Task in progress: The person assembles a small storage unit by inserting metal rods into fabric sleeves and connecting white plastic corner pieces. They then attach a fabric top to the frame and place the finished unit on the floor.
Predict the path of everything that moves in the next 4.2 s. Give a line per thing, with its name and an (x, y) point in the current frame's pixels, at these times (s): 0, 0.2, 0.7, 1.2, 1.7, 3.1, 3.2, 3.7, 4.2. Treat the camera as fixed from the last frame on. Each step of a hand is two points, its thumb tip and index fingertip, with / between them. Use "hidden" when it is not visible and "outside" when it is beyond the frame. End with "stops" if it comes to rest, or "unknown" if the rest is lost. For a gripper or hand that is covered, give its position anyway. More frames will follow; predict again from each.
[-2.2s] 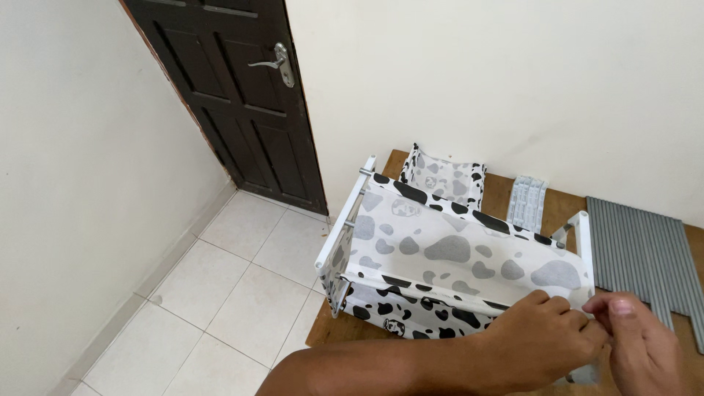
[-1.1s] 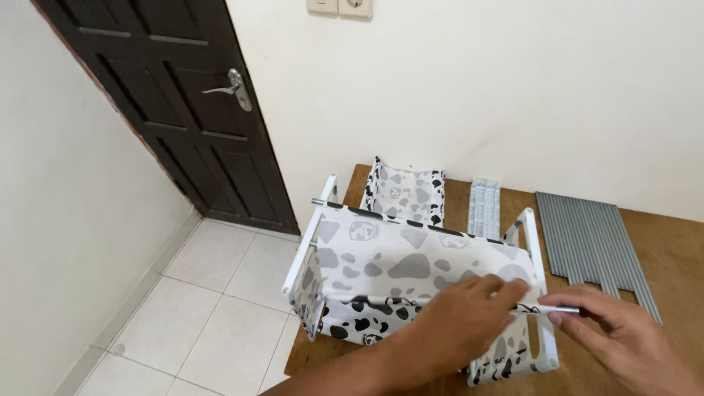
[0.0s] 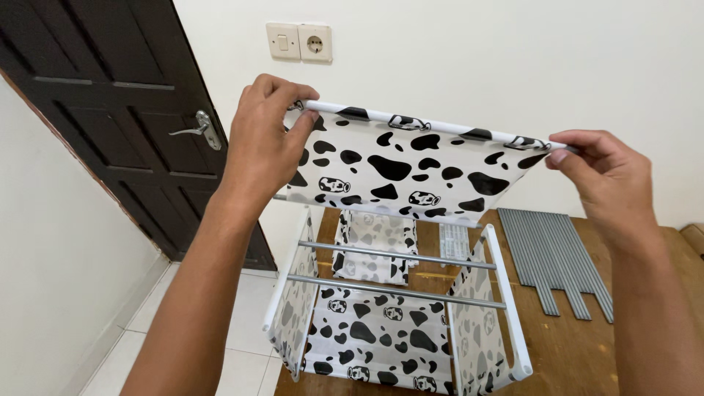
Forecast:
cow-print fabric top panel: (407, 165) (416, 168) (409, 256) (403, 282) (402, 284) (409, 288) (411, 288) (403, 287) (402, 285)
white storage rack frame with cow-print sides: (391, 308) (391, 308) (391, 308) (391, 308) (391, 308) (346, 329) (350, 329) (357, 329) (361, 327)
gray metal rod: (424, 125) (438, 119) (418, 192) (409, 225) (385, 226) hidden hidden hidden hidden
left hand: (312, 113)/(315, 99) (305, 111)/(304, 89) (313, 187)/(314, 176) (323, 218)/(327, 212) (320, 217)/(327, 214) (303, 217)/(309, 217) (302, 217)/(309, 217) stops
right hand: (555, 155)/(553, 140) (599, 139)/(597, 127) (540, 201)/(531, 195) (508, 233)/(500, 228) (447, 216)/(449, 207) (341, 225)/(342, 223) (342, 226)/(342, 224) (341, 223)/(340, 222) (334, 224)/(336, 222)

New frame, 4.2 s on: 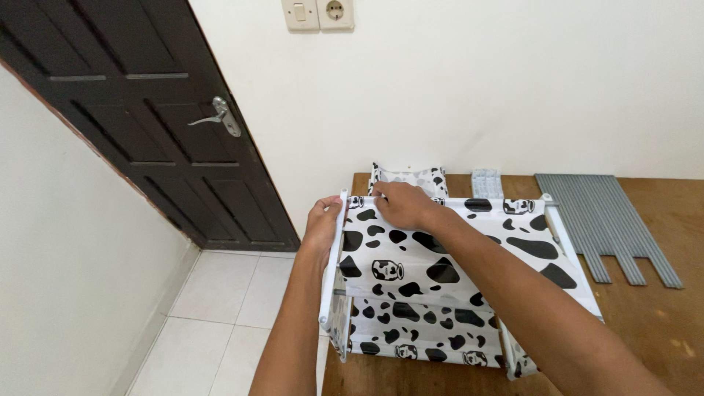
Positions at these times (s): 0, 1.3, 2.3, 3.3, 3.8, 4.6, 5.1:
cow-print fabric top panel: (451, 259) (446, 248) (457, 244) (453, 241) (455, 246) stops
white storage rack frame with cow-print sides: (438, 306) (440, 298) (453, 294) (446, 294) (447, 296) (450, 298) (452, 301)
left hand: (339, 199)/(343, 200) (338, 199)/(342, 196) (341, 233)/(341, 228) (339, 253)/(341, 243) (339, 253)/(341, 243) (333, 256)/(338, 245) (332, 256)/(337, 246)
right hand: (375, 200)/(375, 198) (546, 218)/(549, 200) (369, 303)/(363, 301) (375, 290)/(367, 304) (370, 292)/(362, 309) (369, 292)/(364, 310) (364, 296)/(359, 315)

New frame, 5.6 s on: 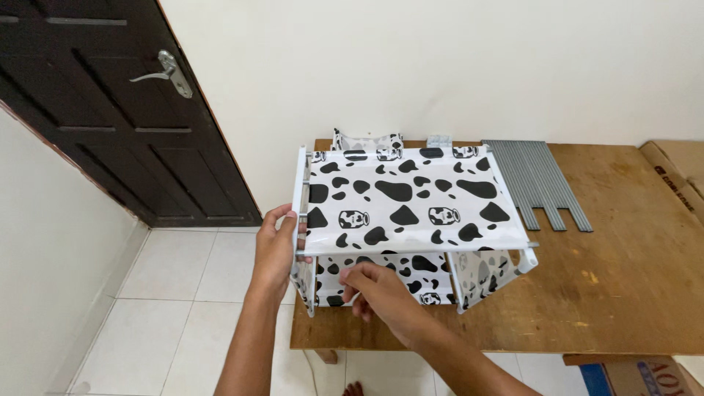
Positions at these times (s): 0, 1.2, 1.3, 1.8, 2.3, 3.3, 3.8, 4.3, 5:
left hand: (293, 214)/(297, 209) (288, 220)/(298, 212) (288, 220)/(299, 213) (287, 222)/(296, 215) (288, 223)/(294, 217) (299, 171)/(296, 156) (301, 171)/(296, 158) (297, 211)/(291, 209) (297, 213)/(298, 210)
right hand: (346, 275)/(344, 290) (513, 246)/(528, 226) (514, 246)/(528, 227) (541, 237)/(526, 230) (529, 229)/(507, 239) (480, 166)/(484, 147) (482, 165)/(486, 146) (532, 242)/(528, 231) (511, 265)/(526, 240)

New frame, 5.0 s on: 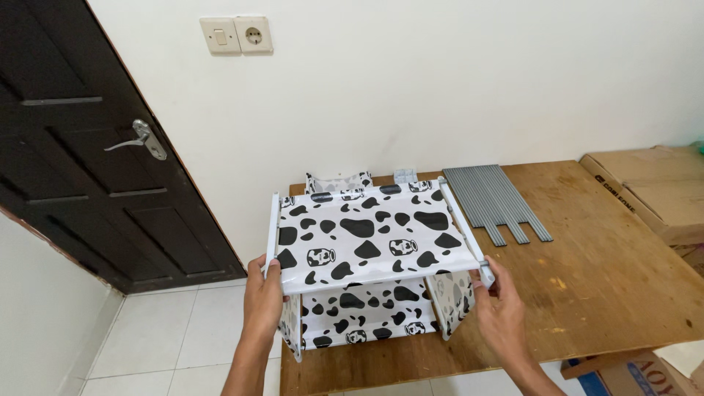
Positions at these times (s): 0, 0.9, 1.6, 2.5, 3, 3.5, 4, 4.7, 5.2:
left hand: (275, 261)/(275, 258) (276, 227)/(264, 221) (285, 200)/(284, 191) (280, 201)/(280, 194) (281, 200)/(280, 193) (281, 202)/(281, 193) (282, 198)/(272, 190) (276, 194)/(271, 193) (271, 241)/(275, 247)
right hand: (479, 283)/(488, 257) (461, 181)/(456, 176) (448, 176)/(435, 178) (440, 174)/(437, 178) (440, 175)/(439, 178) (438, 176)/(436, 182) (440, 173)/(437, 188) (443, 168)/(443, 193) (484, 241)/(476, 255)

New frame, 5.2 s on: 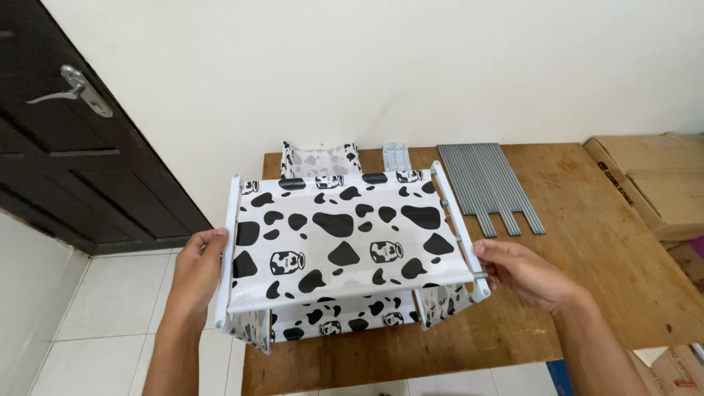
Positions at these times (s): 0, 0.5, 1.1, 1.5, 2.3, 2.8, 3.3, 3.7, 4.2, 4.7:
cow-print fabric top panel: (343, 236) (341, 218) (340, 223) (340, 224) (339, 224) (335, 231) (339, 241) (344, 238) (348, 242) (351, 262)
left hand: (222, 234)/(230, 239) (231, 228)/(232, 228) (230, 231)/(233, 229) (230, 231)/(234, 229) (230, 232)/(233, 231) (224, 238)/(231, 239) (220, 244)/(231, 248) (208, 203)/(217, 212) (234, 168)/(252, 185) (241, 170)/(247, 195)
right hand: (475, 246)/(464, 261) (465, 235)/(451, 243) (474, 249)/(454, 237) (471, 251)/(454, 238) (461, 254)/(448, 248) (453, 246)/(442, 256) (471, 233)/(457, 263) (459, 172)/(449, 181) (432, 146)/(428, 169) (427, 153)/(435, 175)

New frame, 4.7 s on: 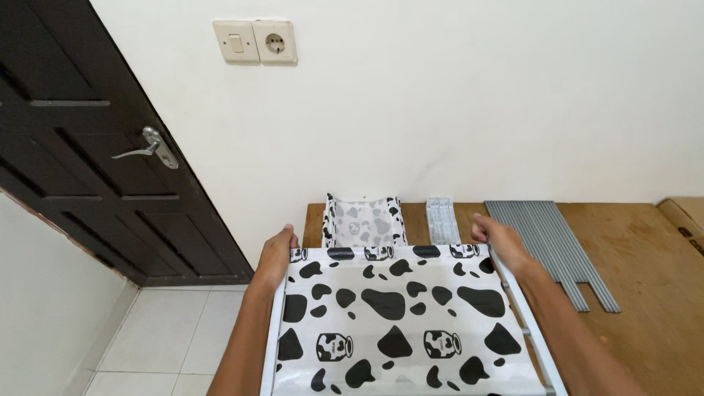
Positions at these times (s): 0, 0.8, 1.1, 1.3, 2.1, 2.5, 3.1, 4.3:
cow-print fabric top panel: (394, 327) (387, 306) (389, 307) (389, 308) (397, 306) (398, 302) (323, 306) outside
white storage rack frame with cow-print sides: (392, 358) (386, 345) (388, 347) (389, 349) (394, 349) (396, 346) (326, 360) outside
left hand: (289, 223)/(293, 248) (273, 249)/(287, 241) (262, 292)/(276, 283) (265, 300)/(277, 285) (279, 300)/(283, 282) (281, 308)/(286, 302) (174, 358)/(190, 344) outside
right hand: (479, 214)/(489, 238) (516, 242)/(494, 238) (533, 293)/(507, 283) (536, 298)/(509, 286) (531, 297)/(515, 286) (523, 300)/(514, 294) (439, 273)/(434, 270) (126, 376)/(124, 367)

